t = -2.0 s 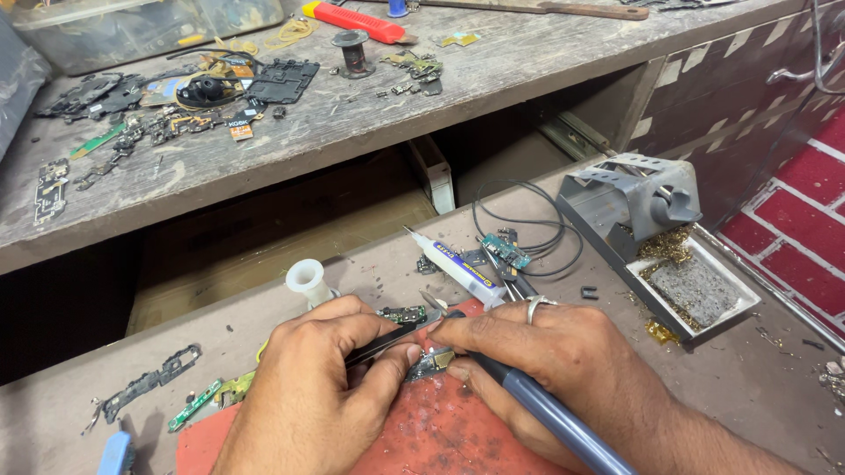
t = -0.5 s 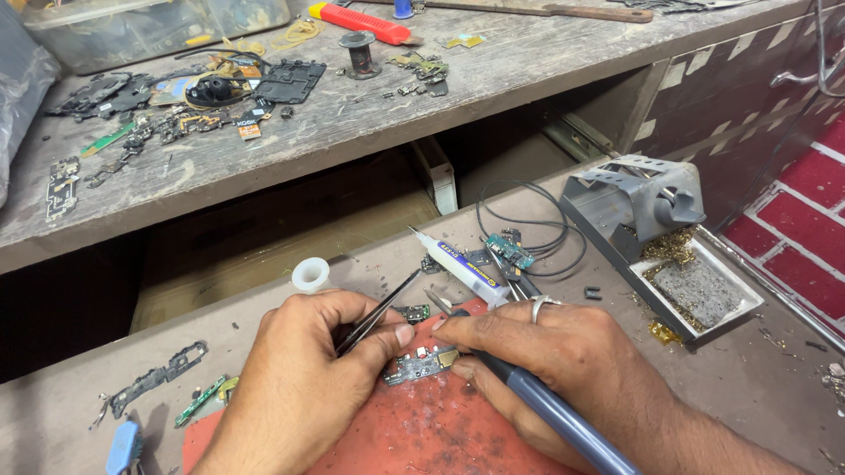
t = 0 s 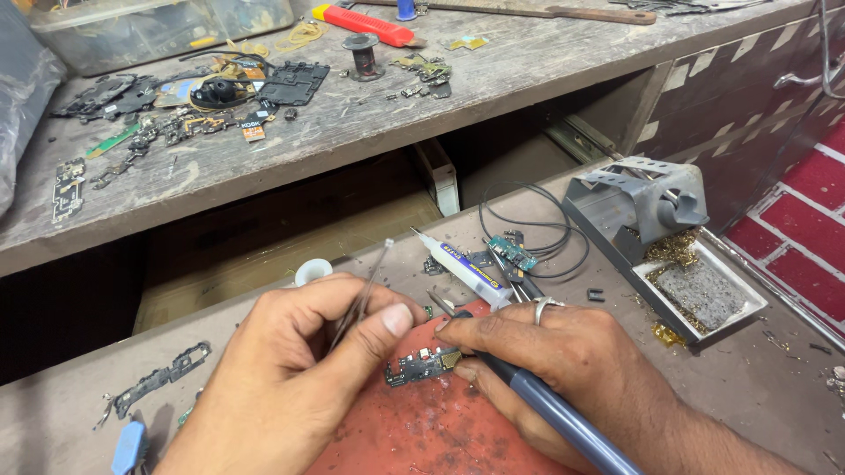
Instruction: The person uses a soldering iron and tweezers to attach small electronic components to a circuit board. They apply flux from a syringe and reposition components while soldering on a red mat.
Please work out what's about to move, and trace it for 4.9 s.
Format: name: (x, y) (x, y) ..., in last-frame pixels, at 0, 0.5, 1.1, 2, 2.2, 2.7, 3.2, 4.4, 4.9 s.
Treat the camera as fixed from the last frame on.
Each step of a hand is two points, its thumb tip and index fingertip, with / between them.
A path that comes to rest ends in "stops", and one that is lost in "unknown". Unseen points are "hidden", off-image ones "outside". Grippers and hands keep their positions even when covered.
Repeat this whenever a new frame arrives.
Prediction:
blue-grey soldering iron: (547, 404) (547, 403) (547, 404) (548, 405) (564, 400) (634, 332) (622, 323) (614, 382) (614, 383)
black metal tweezers: (360, 298) (343, 239) (353, 295) (357, 298) stops
left hand: (395, 320)/(405, 326) (348, 290)/(372, 265) (385, 319)/(381, 298) (387, 318)/(383, 304) (387, 318)/(384, 306) (389, 320)/(387, 312) (387, 320)/(386, 312) stops
right hand: (480, 377)/(451, 331) (480, 378)/(448, 332) (481, 374)/(440, 328) (478, 376)/(439, 326) (476, 363)/(457, 324) (503, 348)/(484, 319) (488, 361)/(490, 339) (484, 386)/(475, 356) (482, 390)/(469, 359)

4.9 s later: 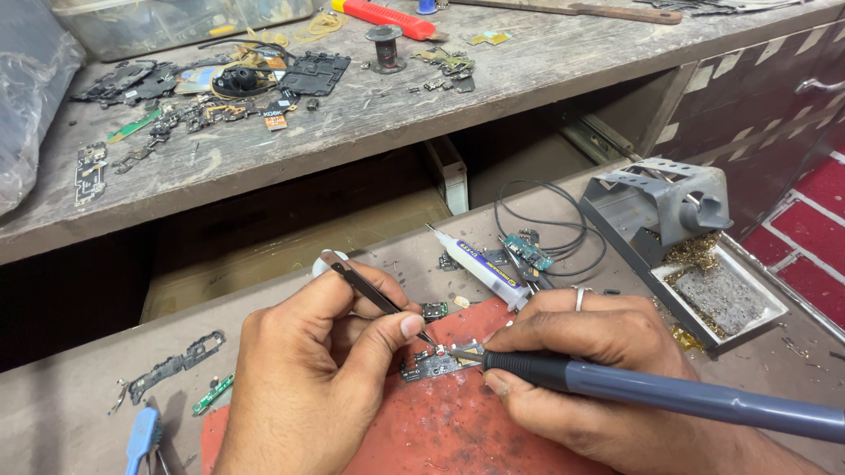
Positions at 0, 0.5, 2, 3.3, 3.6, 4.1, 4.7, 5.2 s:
blue-grey soldering iron: (640, 388) (640, 386) (641, 386) (640, 385) (640, 385) (640, 383) (640, 369) (643, 376)

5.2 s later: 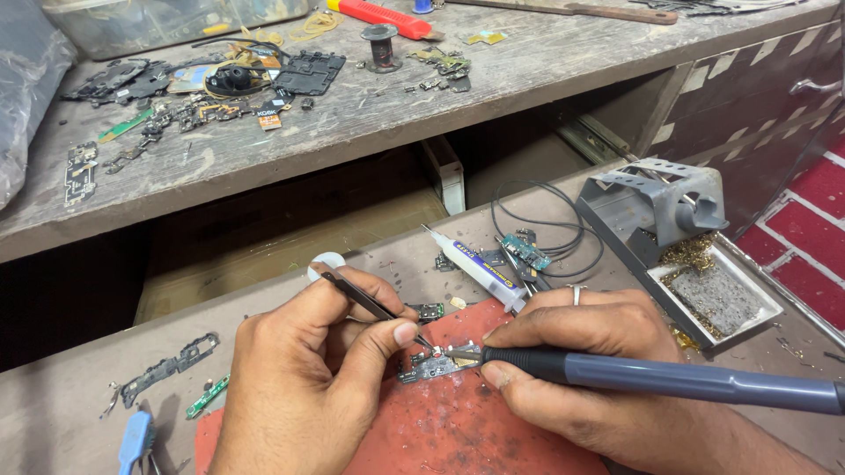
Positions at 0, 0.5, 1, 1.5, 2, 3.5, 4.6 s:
blue-grey soldering iron: (640, 376) (642, 385) (668, 383) (647, 378) (640, 378) outside outside
black metal tweezers: (368, 305) (371, 305) (371, 304) (372, 304) (374, 306) (350, 294) (354, 293)
left hand: (400, 324)/(399, 319) (403, 326)/(399, 319) (400, 324)/(399, 317) (404, 330)/(402, 323) (404, 330)/(402, 321) (388, 317)/(388, 305) (387, 316)/(387, 301)
right hand: (500, 382)/(490, 354) (502, 389)/(489, 360) (518, 375)/(508, 343) (502, 365)/(498, 335) (507, 375)/(499, 355) (754, 283)/(754, 259) (709, 282)/(710, 246)

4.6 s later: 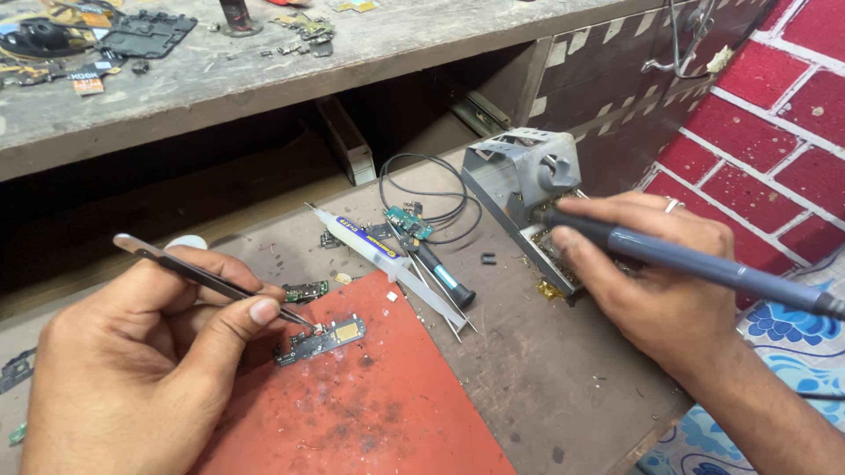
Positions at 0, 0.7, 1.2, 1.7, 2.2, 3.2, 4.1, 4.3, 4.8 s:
blue-grey soldering iron: (680, 259) (679, 251) (682, 250) (681, 255) (683, 261) (712, 244) (694, 257) (694, 256) (741, 261)
black metal tweezers: (214, 282) (212, 284) (215, 287) (222, 286) (220, 288) (219, 293) (216, 294) (217, 293) (212, 300)
right hand: (562, 236)/(562, 203) (576, 223)/(579, 197) (570, 223)/(576, 191) (568, 233)/(570, 204) (577, 230)/(581, 203) (610, 215)/(611, 197) (589, 217)/(594, 202) (591, 220)/(594, 206) (658, 212)/(659, 215)

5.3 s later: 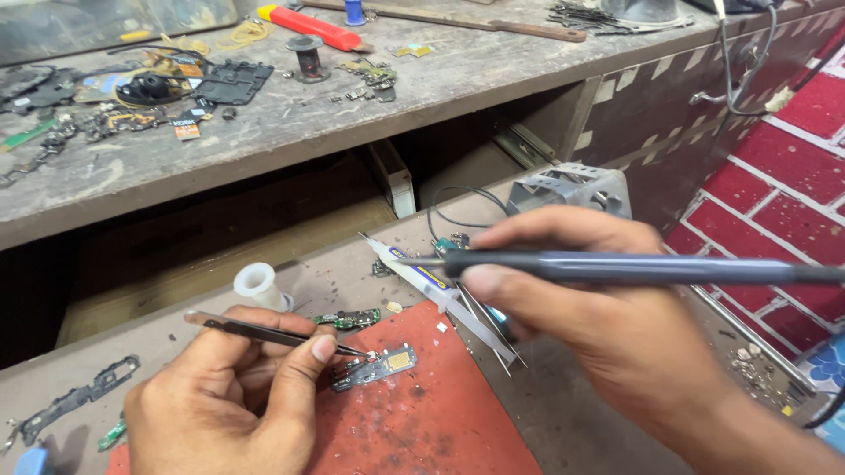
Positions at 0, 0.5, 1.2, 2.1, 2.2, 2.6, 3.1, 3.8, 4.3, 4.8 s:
blue-grey soldering iron: (607, 268) (449, 217) (433, 215) (431, 214) (431, 214) (431, 214) (475, 201) (558, 344) (556, 366) (547, 382)
right hand: (486, 281)/(476, 251) (372, 256)/(373, 247) (361, 253)/(369, 262) (361, 256)/(369, 267) (361, 256)/(369, 267) (359, 255)/(366, 264) (409, 227)/(403, 234) (450, 363)/(442, 342) (452, 376)/(444, 349) (441, 386)/(435, 358)

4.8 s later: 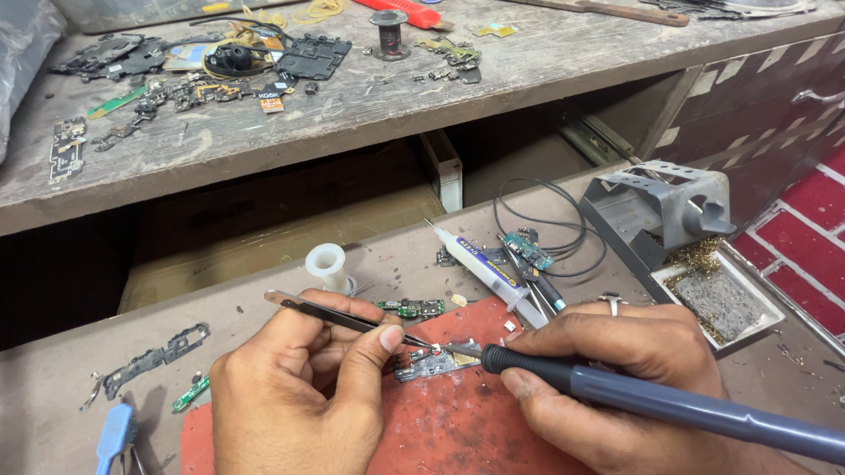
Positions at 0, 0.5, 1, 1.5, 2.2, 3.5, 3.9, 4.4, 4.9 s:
blue-grey soldering iron: (642, 398) (635, 427) (643, 414) (670, 296) (592, 205) (579, 210) stops
right hand: (519, 387)/(511, 356) (513, 394)/(517, 361) (519, 389)/(510, 359) (563, 306)/(543, 272) (521, 279)/(507, 283) (492, 292)/(484, 295) (493, 293)/(489, 292) stops

